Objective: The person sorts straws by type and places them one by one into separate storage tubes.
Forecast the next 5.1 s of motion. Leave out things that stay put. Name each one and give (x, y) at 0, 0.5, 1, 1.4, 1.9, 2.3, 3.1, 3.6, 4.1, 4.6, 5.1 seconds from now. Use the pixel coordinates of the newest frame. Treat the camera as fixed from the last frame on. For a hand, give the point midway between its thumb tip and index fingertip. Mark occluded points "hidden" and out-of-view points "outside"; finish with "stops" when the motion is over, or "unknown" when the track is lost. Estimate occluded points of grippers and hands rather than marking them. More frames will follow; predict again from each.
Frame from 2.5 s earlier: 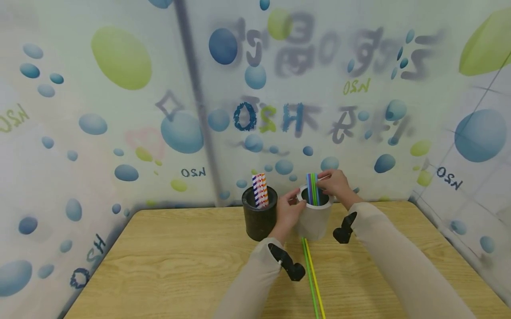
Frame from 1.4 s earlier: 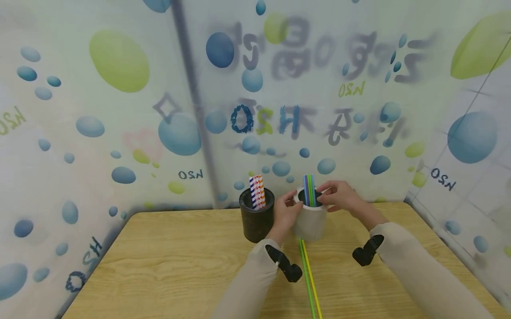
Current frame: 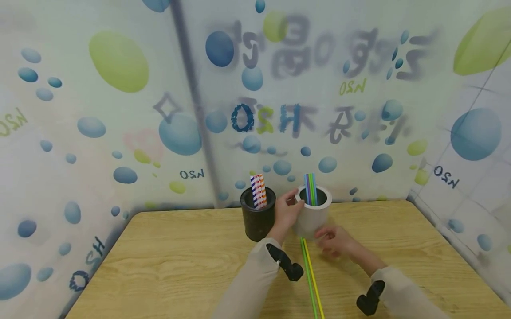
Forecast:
yellow straw: (314, 279) (314, 279) (314, 279) (317, 279) (322, 276) (322, 276) (322, 279) (323, 278) (324, 267) (327, 250) (331, 221)
right hand: (312, 241) (305, 249) (303, 249) (304, 249) (304, 250) (304, 250) (305, 252) (307, 248) (312, 237) (317, 220) (323, 195)

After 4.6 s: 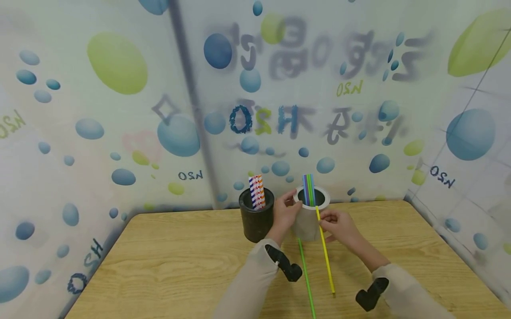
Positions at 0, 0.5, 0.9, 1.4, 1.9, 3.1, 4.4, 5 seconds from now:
yellow straw: (325, 250) (329, 221) (327, 198) (326, 171) (323, 166) (319, 193) (315, 192) (315, 192)
right hand: (316, 221) (321, 195) (321, 173) (322, 147) (322, 145) (316, 179) (314, 183) (315, 195)

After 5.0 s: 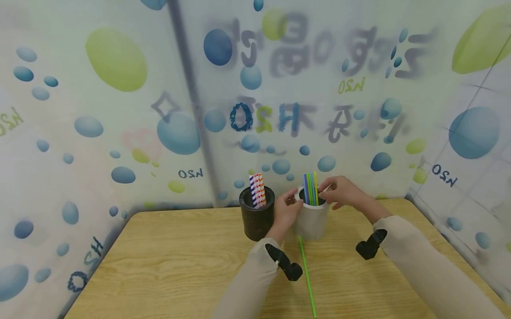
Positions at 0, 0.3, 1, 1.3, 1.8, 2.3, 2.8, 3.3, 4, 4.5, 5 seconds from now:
green straw: (307, 277) (307, 277) (307, 277) (307, 277) (307, 277) (307, 277) (309, 276) (316, 273) (319, 265) (322, 254) (327, 230)
right hand: (316, 194) (315, 206) (308, 240) (303, 247) (299, 248) (297, 249) (297, 252) (301, 252) (303, 238) (309, 225) (315, 200)

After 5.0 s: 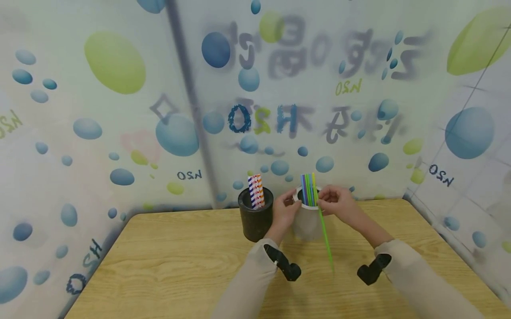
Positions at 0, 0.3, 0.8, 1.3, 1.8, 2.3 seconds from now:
green straw: (325, 230) (324, 202) (323, 176) (323, 167) (322, 184) (321, 191)
right hand: (313, 201) (316, 179) (318, 152) (320, 147) (318, 168) (319, 181)

